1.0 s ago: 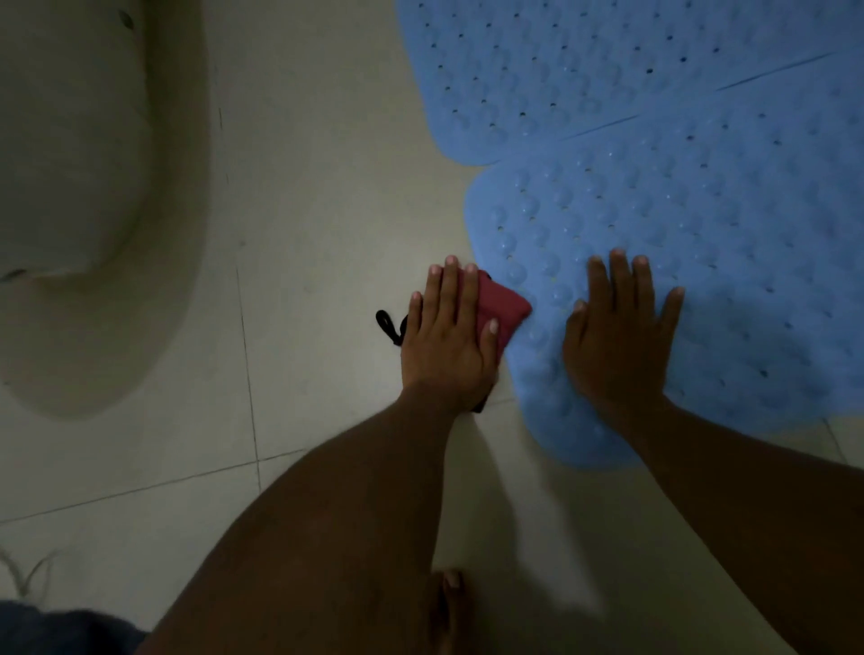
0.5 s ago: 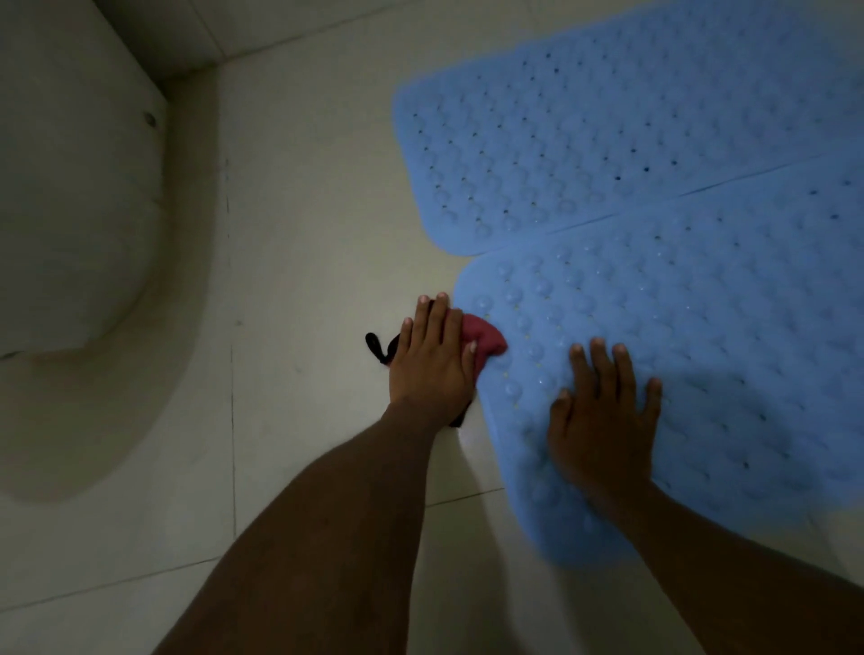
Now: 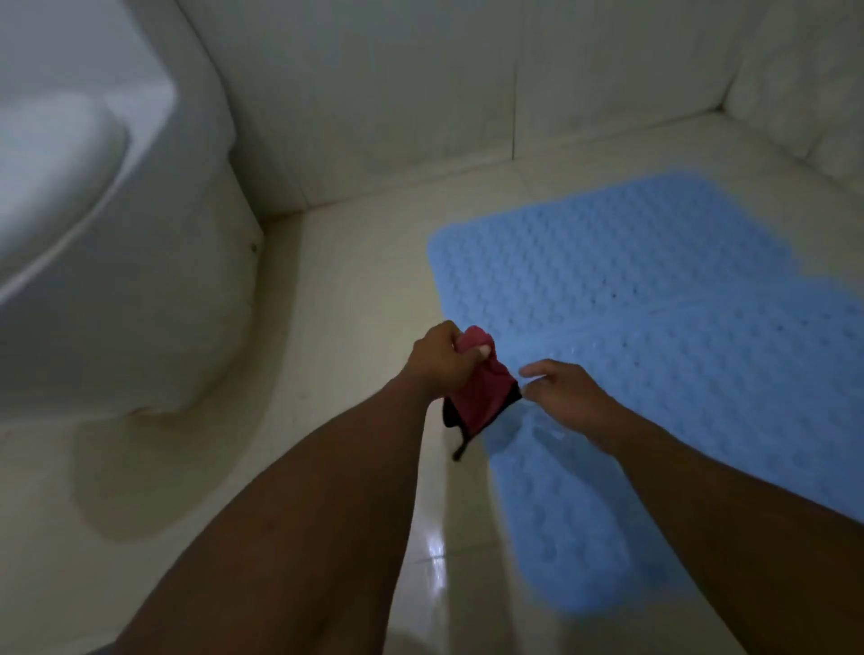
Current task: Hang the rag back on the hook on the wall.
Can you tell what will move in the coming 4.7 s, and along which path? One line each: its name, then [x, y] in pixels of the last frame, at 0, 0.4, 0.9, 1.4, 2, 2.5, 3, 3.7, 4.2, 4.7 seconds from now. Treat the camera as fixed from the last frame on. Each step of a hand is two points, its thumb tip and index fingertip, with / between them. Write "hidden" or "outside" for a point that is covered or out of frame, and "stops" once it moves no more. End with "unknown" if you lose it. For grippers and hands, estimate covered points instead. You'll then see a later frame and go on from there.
red rag with black trim: [481, 386] [531, 217] [591, 136] [609, 175] outside hidden hidden hidden hidden hidden
left hand: [488, 345]/[462, 351] [516, 147]/[529, 179] [584, 74]/[575, 78] [620, 21]/[563, 70] outside unknown
right hand: [528, 395]/[519, 381] [553, 215]/[538, 208] [623, 60]/[594, 111] [652, 9]/[670, 106] outside unknown

